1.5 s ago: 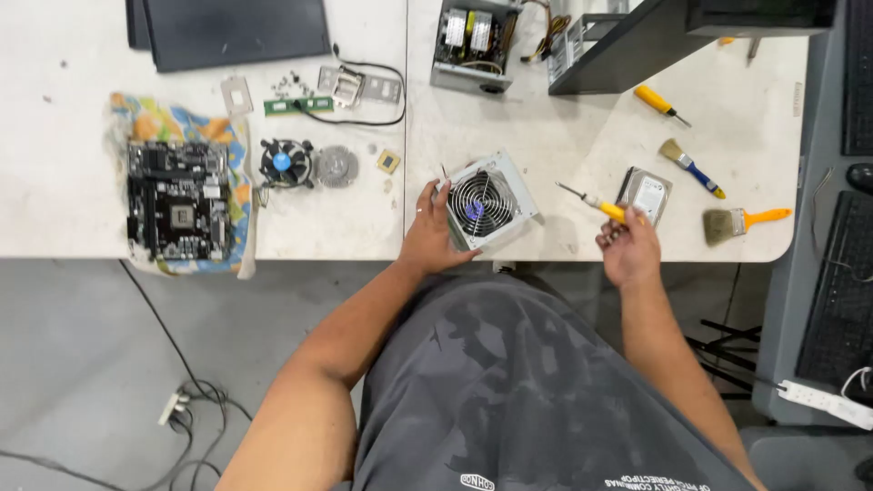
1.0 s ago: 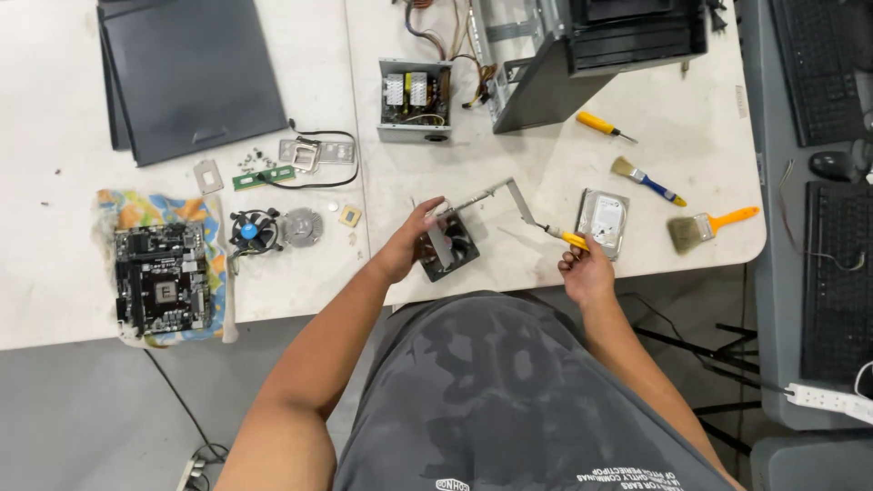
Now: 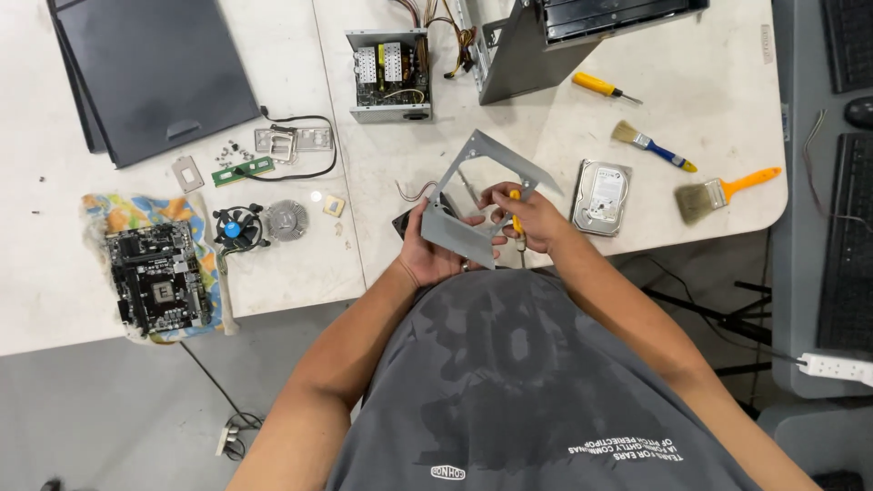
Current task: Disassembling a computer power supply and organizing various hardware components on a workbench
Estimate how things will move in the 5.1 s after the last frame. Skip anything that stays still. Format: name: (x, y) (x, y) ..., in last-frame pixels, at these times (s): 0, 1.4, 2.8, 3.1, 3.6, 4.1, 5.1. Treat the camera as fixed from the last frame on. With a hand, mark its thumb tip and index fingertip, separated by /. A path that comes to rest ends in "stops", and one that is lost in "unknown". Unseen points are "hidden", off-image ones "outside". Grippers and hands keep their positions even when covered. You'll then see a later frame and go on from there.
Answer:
gray metal power supply cover: (480, 198) (353, 196) (481, 218) (571, 220) (692, 171) (676, 153) (673, 160)
black square power supply fan: (413, 222) (413, 222) (413, 222) (429, 214) (414, 210) (360, 210) (408, 221)
small yellow screwdriver: (517, 225) (498, 198) (552, 249) (619, 270) (673, 256) (665, 250) (525, 183)
left hand: (419, 197)/(486, 217) (292, 232)/(341, 198) (459, 280)/(441, 191) (479, 251)/(456, 188) (428, 243)/(395, 194) (387, 234)/(338, 202) (420, 254)/(393, 208)
right hand: (494, 194)/(486, 195) (468, 195)/(467, 187) (553, 216)/(530, 219) (607, 231)/(606, 224) (715, 202)/(682, 205) (694, 186)/(681, 187) (513, 183)/(520, 180)

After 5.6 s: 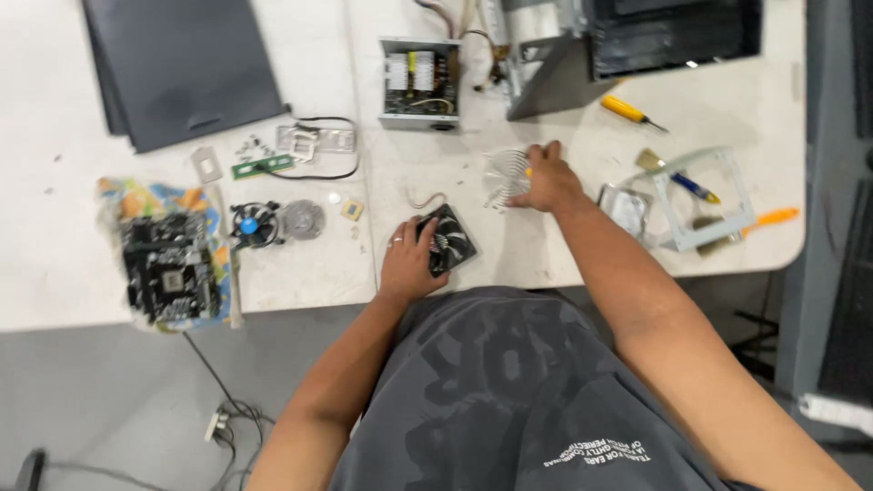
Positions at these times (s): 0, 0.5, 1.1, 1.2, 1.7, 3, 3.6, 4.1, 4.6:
gray metal power supply cover: (698, 198) (698, 198) (698, 198) (698, 198) (698, 198) (603, 211) (282, 52) (234, 7) (229, 21)
black square power supply fan: (443, 240) (343, 136) outside stops
round wire fan grille: (507, 177) (531, 180) (480, 247) (450, 220) hidden (334, 69) stops
small yellow screwdriver: (529, 173) (576, 204) (519, 259) (484, 229) (402, 133) (664, 226) (542, 253) (566, 347) (559, 339)
left hand: (446, 279)/(433, 219) (377, 161)/(302, 125) outside outside (290, 207)/(300, 202) (525, 260)/(501, 221) (272, 94)/(247, 87) (252, 47)/(243, 61) (230, 56)/(222, 70)
right hand: (510, 204)/(530, 158) (560, 176)/(552, 178) (499, 241)/(496, 248) (464, 213)/(461, 219) (386, 127)/(383, 128) (641, 223)/(659, 217) (523, 248)/(524, 237) (547, 333)/(550, 335) (541, 330)/(542, 326)

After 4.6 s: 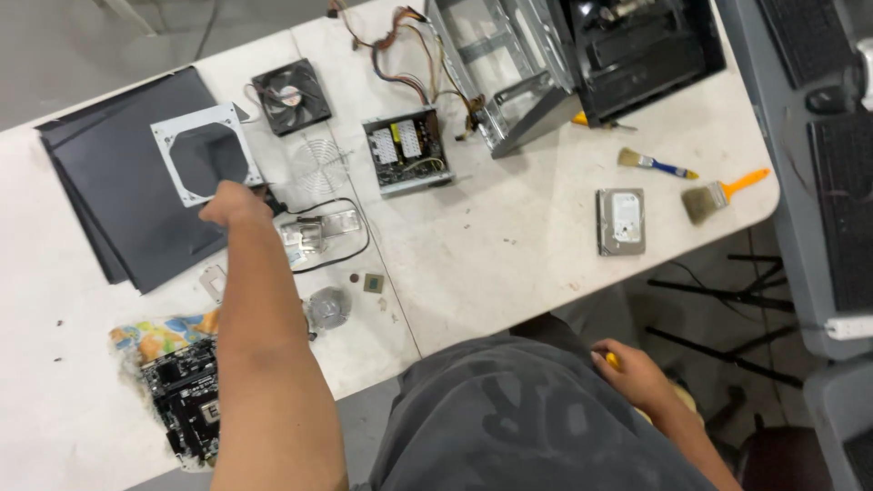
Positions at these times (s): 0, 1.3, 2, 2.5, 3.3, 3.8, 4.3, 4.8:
small yellow screwdriver: (611, 360) (627, 249) (621, 272) (581, 282) (575, 274) (573, 274) (573, 274) (542, 279)
silver hard drive: (621, 221) (560, 244) (428, 296) (440, 294) (435, 300) stops
round aluminum heatsink: (327, 308) (327, 308) (327, 308) (327, 308) (327, 308) (344, 345) (316, 369) (310, 371)
left hand: (220, 189)/(212, 202) (568, 248)/(543, 241) (422, 299)/(409, 305) (426, 308)/(409, 310) (299, 342)/(265, 327) (360, 358)/(325, 332) (331, 384)/(294, 371) (332, 266)/(327, 265)
right hand: (593, 357)/(590, 352) (608, 269)/(599, 229) (605, 278)/(598, 277) (566, 286)/(567, 284) (561, 274)/(569, 273) (558, 276)/(567, 274) (560, 279)/(566, 275) (525, 271)/(526, 270)

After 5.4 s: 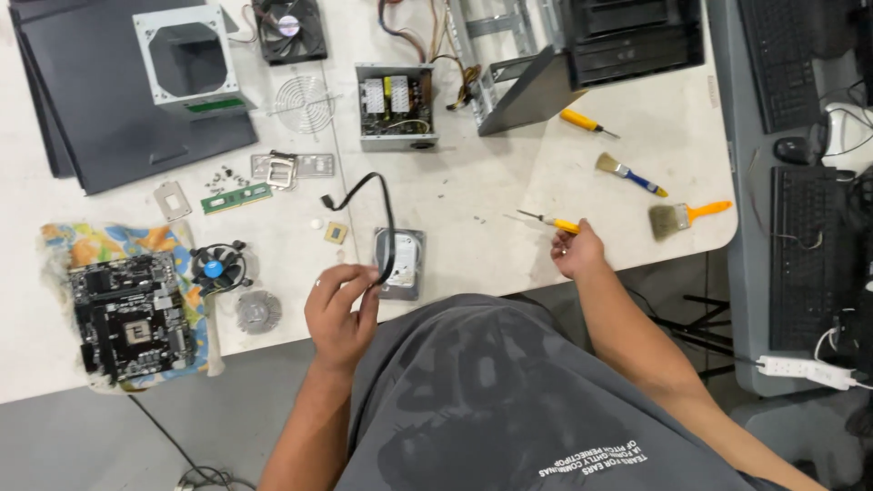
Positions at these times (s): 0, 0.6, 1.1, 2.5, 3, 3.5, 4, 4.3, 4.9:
small yellow screwdriver: (552, 222) (584, 164) stops
black SATA cable: (390, 225) (579, 212) (634, 241) (679, 213) (643, 267) (682, 265) (694, 285) (638, 245) (760, 262)
left hand: (379, 282)/(376, 274) (593, 266)/(582, 264) (622, 269)/(623, 298) (659, 260)/(650, 260) (661, 281)/(665, 289) (649, 206)/(639, 211) (722, 255)/(712, 279) (653, 239)/(658, 260) (710, 254)/(712, 272)
right hand: (584, 221)/(565, 229) (607, 260)/(606, 223) (687, 235)/(682, 230) (681, 250)/(662, 251) (693, 262)/(675, 259) (733, 263)/(719, 273) (736, 282)/(722, 286) (689, 240)/(679, 245) (704, 249)/(691, 252)

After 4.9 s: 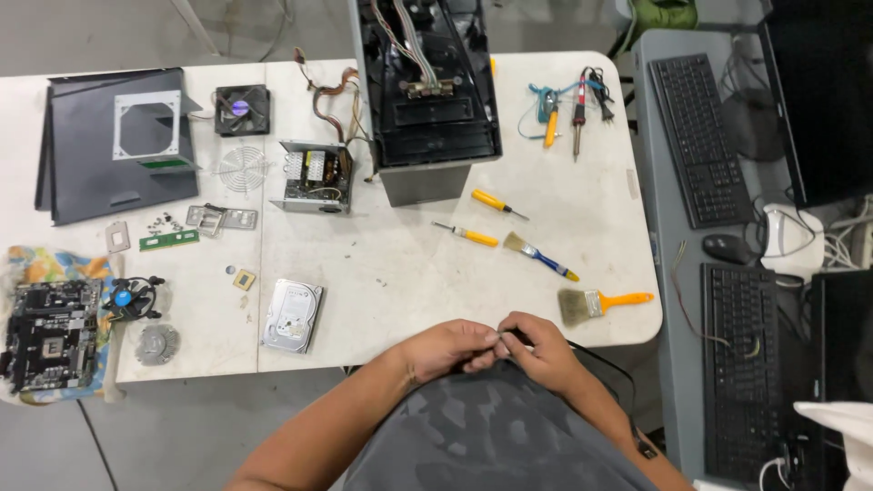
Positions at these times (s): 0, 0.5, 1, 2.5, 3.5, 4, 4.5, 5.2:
black SATA cable: (587, 352) (448, 332) (424, 333) (495, 369) (372, 347) (297, 361) outside (30, 264)
left hand: (496, 334)/(498, 352) (441, 344)/(456, 354) (412, 333)/(431, 306) (393, 424)/(368, 464) (376, 344)/(410, 317) (194, 342)/(261, 320) outside outside
right hand: (501, 328)/(495, 330) (452, 322)/(446, 341) (435, 332)/(433, 357) (401, 420)/(411, 425) (388, 360)/(393, 394) (359, 375)/(367, 403) (191, 440)/(229, 467) (157, 330)/(169, 352)

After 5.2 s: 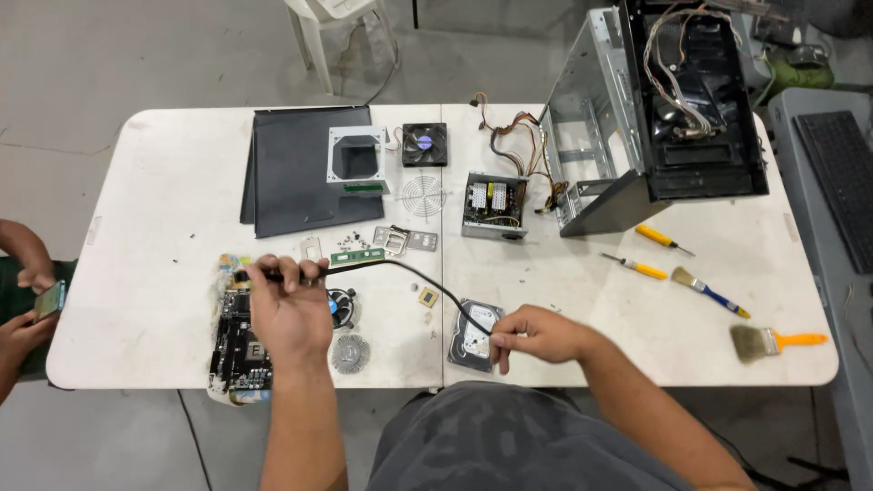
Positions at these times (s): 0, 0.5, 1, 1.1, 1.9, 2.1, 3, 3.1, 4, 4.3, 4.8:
black SATA cable: (416, 273) (454, 293) (472, 377) (469, 346) (508, 340) (530, 345) (772, 302) (819, 275) (646, 294) (596, 302) (632, 303)
large yellow screwdriver: hidden hidden hidden hidden (498, 231) (500, 236) (670, 359) (687, 365) (559, 354) (560, 335) (580, 321)
left hand: (230, 271)/(265, 265) (376, 233)/(400, 244) (408, 287)/(421, 317) (406, 273)/(427, 305) (494, 248)/(485, 218) (500, 254)/(471, 220) (669, 426)/(659, 363) (659, 461)/(670, 376) (573, 359)/(575, 355) (573, 322)/(583, 325) (615, 324)/(608, 323)
right hand: (493, 339)/(497, 360) (503, 327)/(491, 339) (565, 251)/(530, 243) (551, 242)/(519, 234) (559, 238)/(535, 193) (552, 260)/(522, 207) (699, 344)/(661, 341) (720, 348)/(683, 351) (670, 366)/(673, 385) (633, 394)/(648, 416) (650, 390)/(655, 411)

